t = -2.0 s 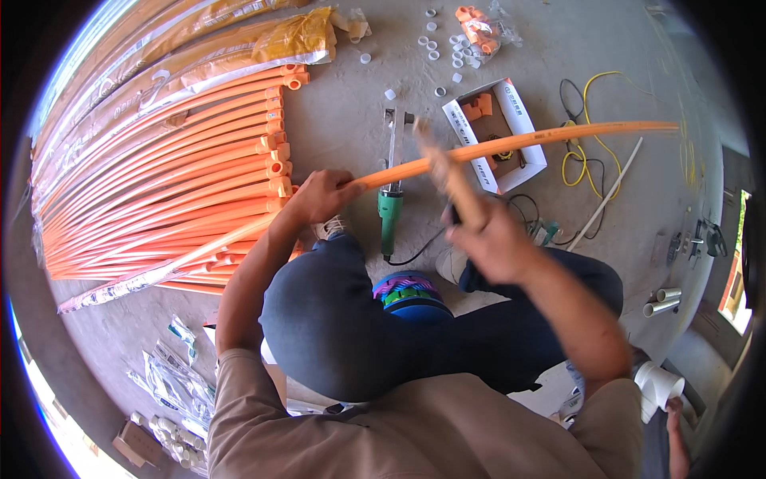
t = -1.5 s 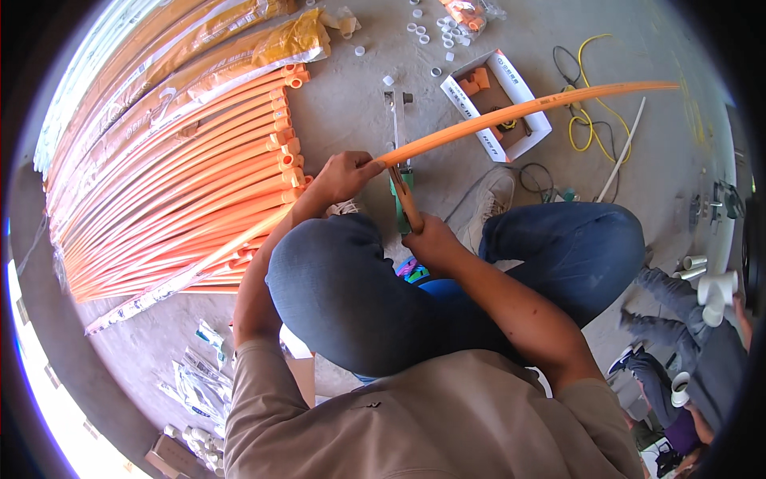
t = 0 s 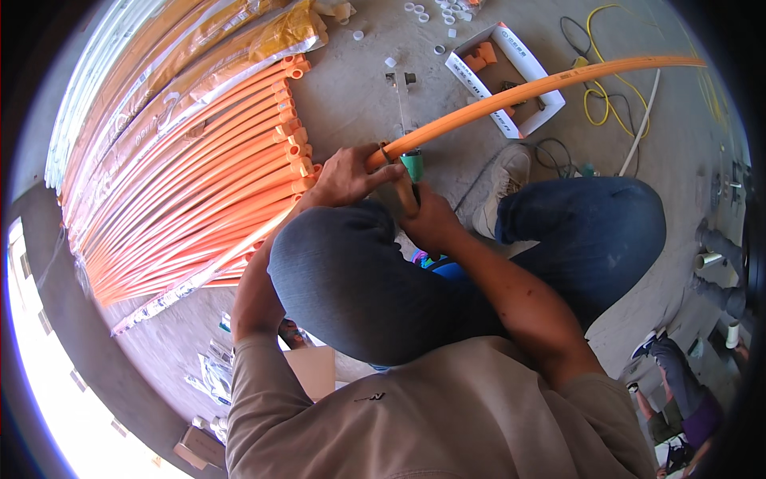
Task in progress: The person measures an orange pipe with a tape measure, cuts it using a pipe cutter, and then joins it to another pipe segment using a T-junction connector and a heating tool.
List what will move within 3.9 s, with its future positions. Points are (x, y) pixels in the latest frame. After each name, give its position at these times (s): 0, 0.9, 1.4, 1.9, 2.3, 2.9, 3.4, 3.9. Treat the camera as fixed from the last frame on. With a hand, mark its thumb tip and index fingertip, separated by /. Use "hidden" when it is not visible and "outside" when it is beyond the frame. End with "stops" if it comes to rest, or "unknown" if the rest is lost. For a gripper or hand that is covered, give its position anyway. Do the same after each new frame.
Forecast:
orange-handled pipe cutter: (403, 188) (389, 196) (407, 184) (540, 73) (528, 108) (598, 46) (543, 120) (503, 124)
long orange pipe: (353, 170) (334, 198) stops
shorter orange pipe segment: hidden (551, 85) (555, 53) outside outside outside (281, 5) (402, 84)
left hand: (402, 167)/(386, 154) (466, 137)/(452, 124) (464, 106)/(449, 97) (484, 100)/(436, 73) (534, 95)/(473, 74) (377, 26)/(366, 50) (281, 90)/(267, 82) (303, 171)/(293, 165)
right hand: (402, 211)/(415, 193) (398, 220)/(405, 204) (408, 206)/(415, 199) (523, 63)/(507, 80) (500, 164)/(492, 139) (571, 79)/(575, 68) (542, 104)/(546, 87) (538, 18)/outside

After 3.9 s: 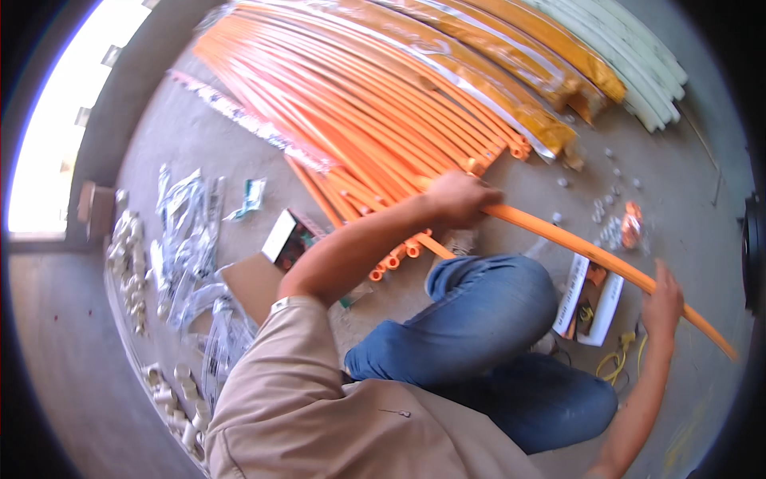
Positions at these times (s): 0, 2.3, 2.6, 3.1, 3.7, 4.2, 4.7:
long orange pipe: (341, 182) (294, 224) (281, 202) (271, 165) (392, 190) (469, 252) (425, 193)
shorter orange pipe segment: (574, 243) (595, 257) (597, 256) (599, 249) stops
left hand: (480, 208)/(480, 198) (387, 302)/(389, 299) (347, 235)/(348, 234) (508, 218)/(508, 207) (446, 216)/(449, 208) (621, 320)/(629, 311) (398, 159)/(399, 156)
right hand: (649, 285)/(658, 259) (576, 282)/(577, 265) (578, 292)/(581, 279) (530, 256)/(541, 228) (677, 368)/(683, 370) unknown

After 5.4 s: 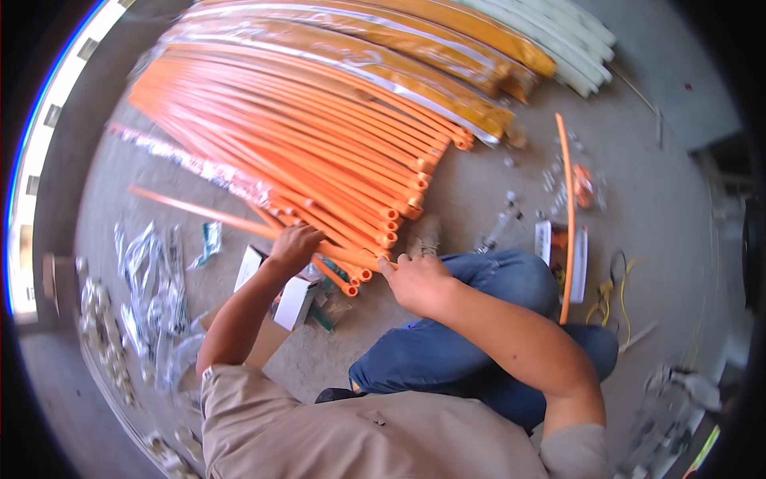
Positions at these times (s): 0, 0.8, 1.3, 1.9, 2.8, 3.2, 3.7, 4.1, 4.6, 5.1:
long orange pipe: (254, 228) (264, 240) (240, 229) stops
shorter orange pipe segment: (571, 216) (571, 216) (571, 216) (592, 268) (575, 224) (567, 209) stops
orange pipe with T-connector: (335, 78) (335, 78) (335, 78) (335, 78) (335, 78) (335, 78) (358, 80) (354, 78) (380, 144) (339, 158)
left hand: (309, 240)/(314, 236) (318, 265)/(319, 262) (359, 301)/(356, 297) (415, 341)/(389, 337) (443, 301)/(446, 268) (461, 305)/(469, 277) (467, 244)/(463, 242) (458, 227)/(460, 200) (414, 167)/(409, 166) (377, 176)/(375, 175)
right hand: (402, 277)/(390, 255) outside outside/(560, 473) (582, 298)/(583, 299) (563, 273)/(567, 268) (483, 186)/(491, 181) (454, 155)/(466, 148) (477, 173)/(472, 173) (513, 250)/(522, 234) (467, 252)/(475, 240)

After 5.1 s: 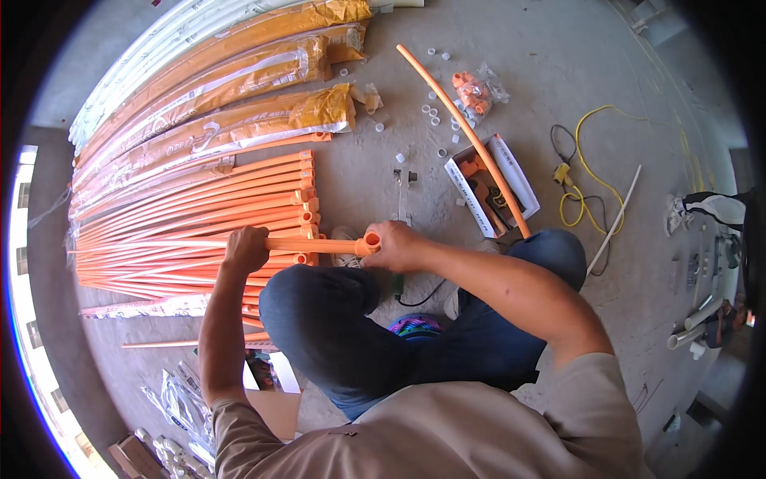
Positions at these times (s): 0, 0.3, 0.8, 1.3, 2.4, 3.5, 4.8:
orange pipe with T-connector: (233, 243) (232, 241) (228, 237) (228, 234) (272, 125) (297, 439) (530, 357)
left hand: (262, 243)/(260, 243) (257, 243)/(241, 234) (214, 227)/(227, 224) (196, 216)/(206, 223) (150, 115)/(183, 169) (625, 320)/(619, 298) (563, 409)/(555, 388)
right hand: (363, 264)/(369, 242) (358, 252)/(366, 237) (386, 256)/(372, 230) (444, 266)/(439, 234) (481, 223)/(490, 205) (511, 263)/(497, 245) (484, 207)/(492, 194)

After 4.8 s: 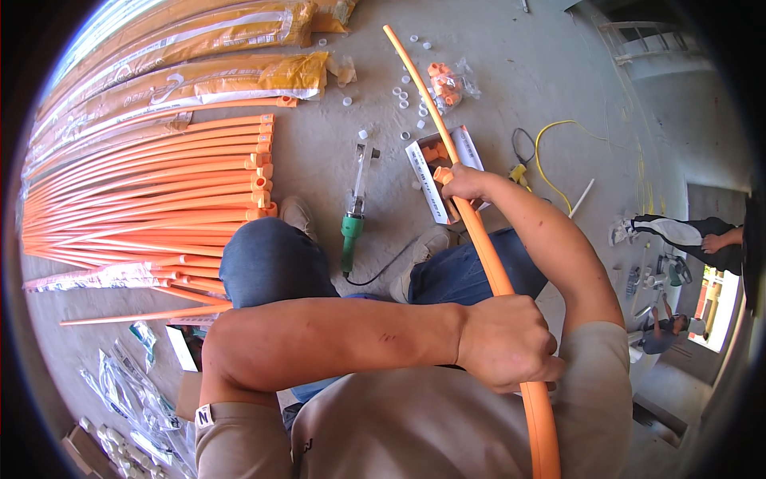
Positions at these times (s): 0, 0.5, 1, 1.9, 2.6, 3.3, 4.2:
shorter orange pipe segment: (440, 126) (440, 126) (440, 126) (390, 68) (174, 158) (235, 159) (265, 145)
orange pipe with T-connector: (517, 329) (522, 305) (501, 340) (543, 338) (534, 280) (493, 262) (458, 278)
left hand: (538, 384)/(530, 364) (557, 349)/(554, 332) (499, 250)/(525, 233) (403, 101)/(421, 101) (162, 157)/(165, 150) (274, 174)/(273, 160) (314, 159)/(306, 158)
right hand: (445, 192)/(453, 181) (454, 179)/(457, 176) (477, 207)/(476, 203) (523, 231)/(520, 237) (470, 148)/(472, 165) (406, 132)/(407, 146) (388, 159)/(388, 174)

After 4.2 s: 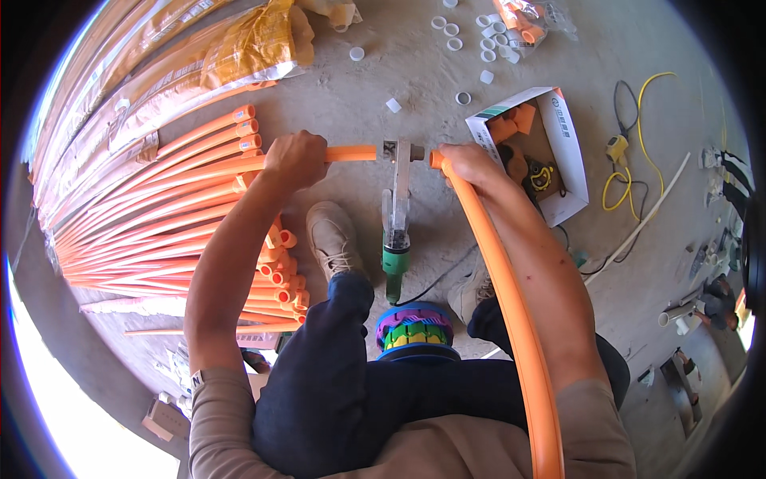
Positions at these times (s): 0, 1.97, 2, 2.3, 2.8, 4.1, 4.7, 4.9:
right hand: (438, 140)/(440, 161) (422, 133)/(425, 153) (422, 133)/(425, 153) (422, 134)/(425, 153) stops

